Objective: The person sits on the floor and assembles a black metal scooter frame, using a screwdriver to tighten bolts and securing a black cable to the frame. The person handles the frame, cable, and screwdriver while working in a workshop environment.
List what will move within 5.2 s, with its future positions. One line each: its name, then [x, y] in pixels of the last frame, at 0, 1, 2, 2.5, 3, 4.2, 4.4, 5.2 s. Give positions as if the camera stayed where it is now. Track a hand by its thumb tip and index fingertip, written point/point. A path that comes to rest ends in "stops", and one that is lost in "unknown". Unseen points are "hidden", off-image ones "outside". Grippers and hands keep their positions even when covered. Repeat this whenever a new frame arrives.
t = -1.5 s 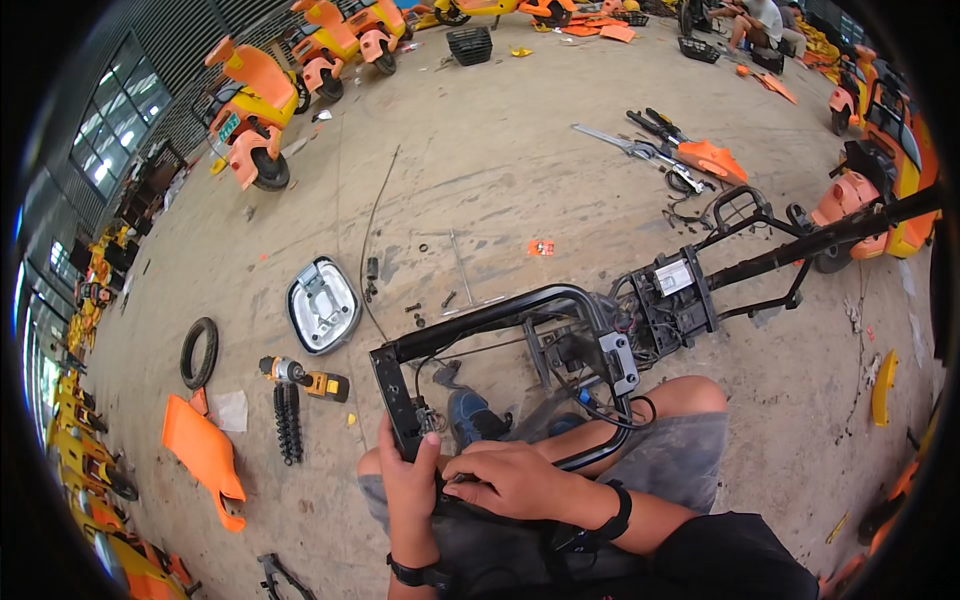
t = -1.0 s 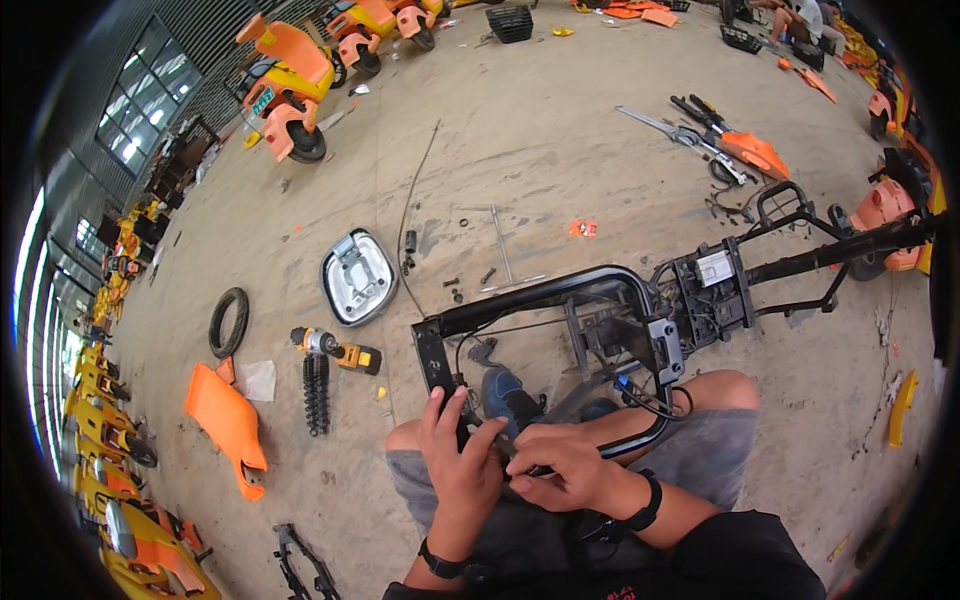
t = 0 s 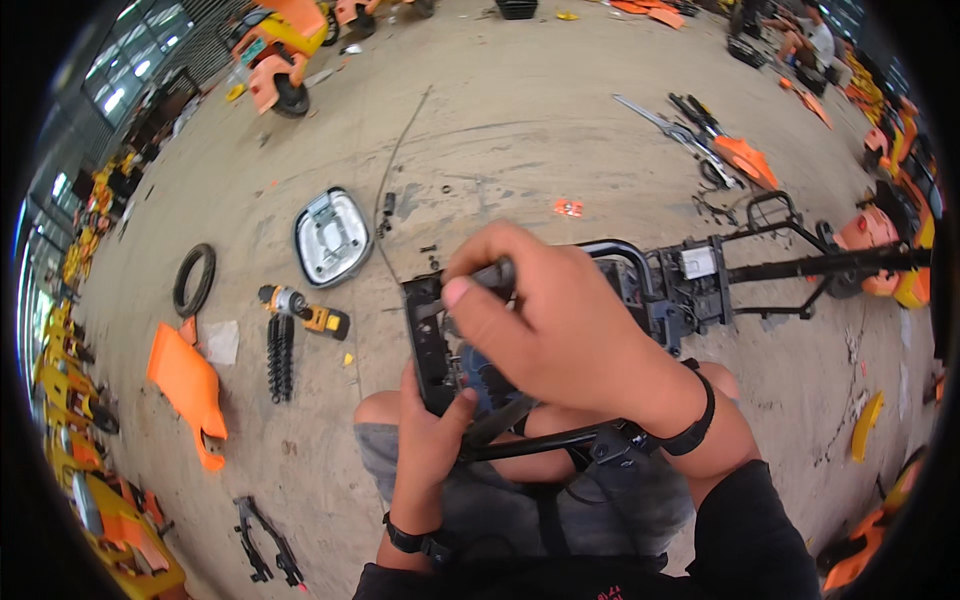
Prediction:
dark metal wrench-like hand tool: [492, 280] [479, 309] [473, 294] [441, 289] [450, 265] hidden hidden hidden
left hand: [473, 390]/[432, 350] [468, 394]/[436, 358] [474, 394]/[437, 354] [471, 394]/[440, 359] [465, 393]/[437, 360] [461, 396]/[441, 364] [462, 398]/[435, 363] [440, 387]/[427, 359]
right hand: [457, 294]/[468, 281] [452, 304]/[466, 314] [444, 284]/[456, 316] [413, 294]/[446, 319] [428, 266]/[441, 304] [491, 429]/[484, 429] [490, 429]/[483, 432] [494, 435]/[494, 431]

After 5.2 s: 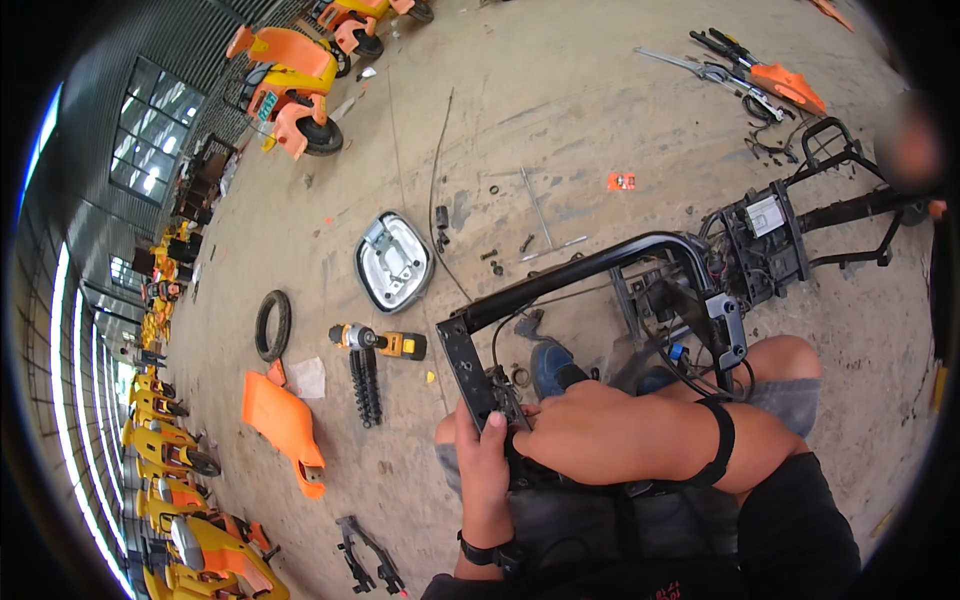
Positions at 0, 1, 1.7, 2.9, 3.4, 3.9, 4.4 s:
black metal scooter frame: [720, 309] [722, 302] [708, 278] [726, 237] [713, 219] [750, 217] [722, 237]
dark metal wrench-like hand tool: hidden hidden [654, 447] [922, 407] hidden hidden [543, 301]
left hand: [496, 410]/[486, 379] [504, 403]/[492, 381] [506, 390]/[480, 369] [532, 227]/[485, 231] [518, 214]/[481, 226] [522, 264]/[480, 253] [530, 348]/[504, 323]
right hand: [554, 453]/[554, 448] [562, 427]/[550, 419] [623, 430]/[644, 419] [926, 365]/[919, 350] unknown

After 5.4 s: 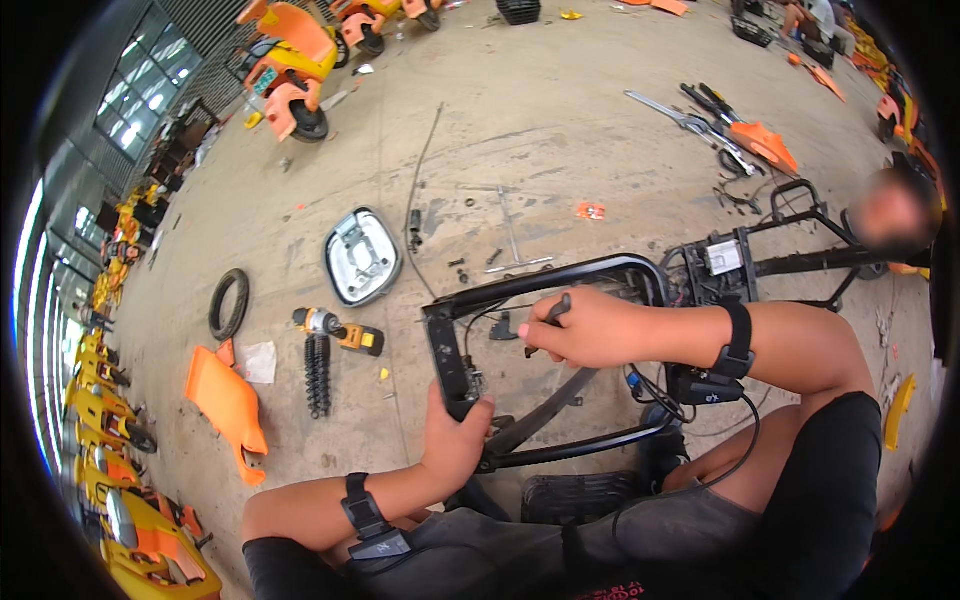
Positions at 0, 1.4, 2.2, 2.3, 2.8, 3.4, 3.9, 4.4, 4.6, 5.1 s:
black metal scooter frame: [672, 291] [679, 259] [679, 262] [680, 258] [680, 345] [665, 293] [665, 287] [670, 302] [675, 314] [674, 316]
dark metal wrench-like hand tool: [549, 318] [546, 275] [574, 305] [581, 303] [583, 327] [489, 333] [465, 301] [481, 358] [489, 418] [496, 412]
left hand: [488, 397]/[468, 383] [503, 350]/[482, 351] [454, 326]/[459, 330] [449, 329]/[457, 333] [439, 330]/[457, 338] [437, 331]/[472, 342] [438, 328]/[474, 352] [440, 329]/[472, 346] [441, 329]/[468, 346] [436, 330]/[463, 348]
right hand: [520, 331]/[544, 348] [513, 293]/[535, 309] [552, 319]/[567, 311] [560, 323]/[574, 313] [566, 341]/[579, 329] [477, 357]/[487, 357] [452, 329]/[473, 346] [465, 373]/[478, 366] [507, 436]/[501, 420] [528, 437]/[521, 428]

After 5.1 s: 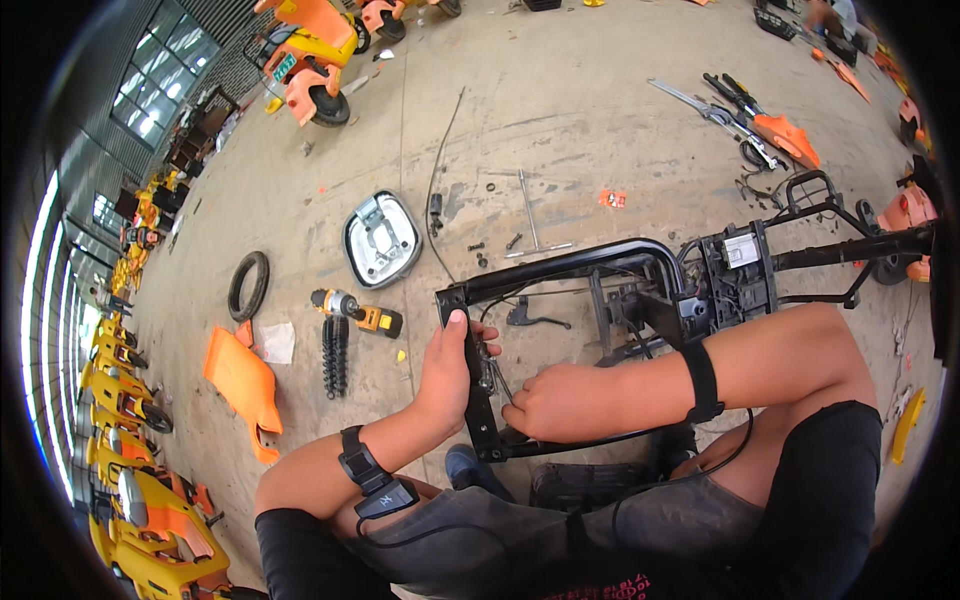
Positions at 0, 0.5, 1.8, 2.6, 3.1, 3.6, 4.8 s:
black metal scooter frame: [690, 307] [687, 303] [683, 281] [687, 302] [683, 282] [682, 274] [683, 304]
dark metal wrench-like hand tool: [509, 396] [518, 362] [489, 314] [513, 384] [521, 314] [489, 291] [514, 398]
right hand: [539, 423]/[533, 412] [534, 405]/[532, 394] [473, 336]/[497, 341] [541, 408]/[538, 400] [510, 335]/[515, 337] [474, 309]/[492, 329] [541, 406]/[541, 396]

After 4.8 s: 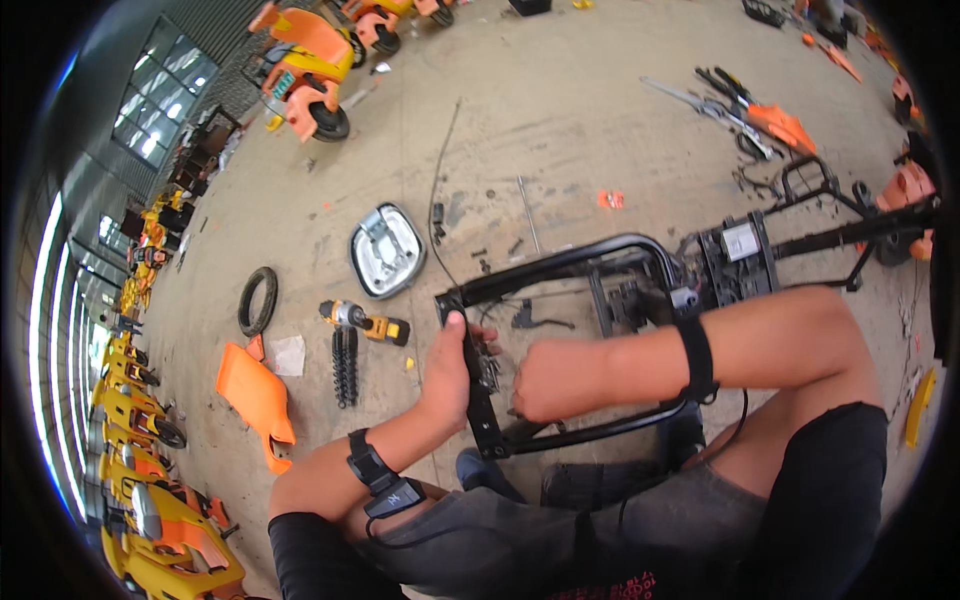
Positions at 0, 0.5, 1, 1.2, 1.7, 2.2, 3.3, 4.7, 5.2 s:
black metal scooter frame: [682, 297] [680, 278] [678, 266] [679, 270] [681, 290] [685, 296] [677, 265] [678, 284] [675, 288]
dark metal wrench-like hand tool: [518, 397] [503, 286] [479, 278] [464, 283] [487, 408] [504, 386] [465, 279] [475, 380] [492, 404]
right hand: [545, 405]/[545, 395] [485, 310]/[513, 340] [465, 300]/[489, 330] [458, 308]/[485, 323] [501, 406]/[504, 388] [535, 419]/[530, 407] [460, 306]/[487, 321] [488, 384]/[491, 366] [531, 407]/[530, 402]

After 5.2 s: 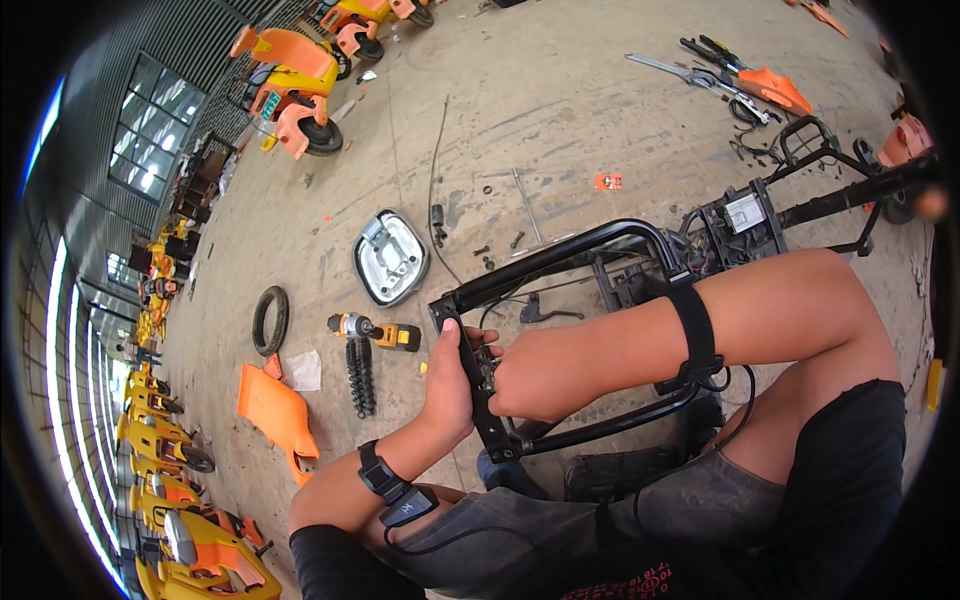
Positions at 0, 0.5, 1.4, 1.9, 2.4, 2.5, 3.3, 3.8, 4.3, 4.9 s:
black metal scooter frame: [675, 270] [682, 279] [678, 252] [676, 251] [672, 250] [670, 250] [674, 249] [682, 280] stops
dark metal wrench-like hand tool: [498, 405] [511, 395] [494, 311] [470, 298] [462, 294] [463, 291] [461, 301] [500, 405] [505, 394] [509, 393]
right hand: [537, 405]/[536, 400] [545, 412]/[542, 403] [495, 341]/[515, 333] [466, 327]/[492, 335] [457, 325]/[485, 327] [460, 323]/[485, 330] [460, 332]/[484, 327] [520, 412]/[520, 397] [550, 409]/[533, 404] [544, 411]/[539, 403]

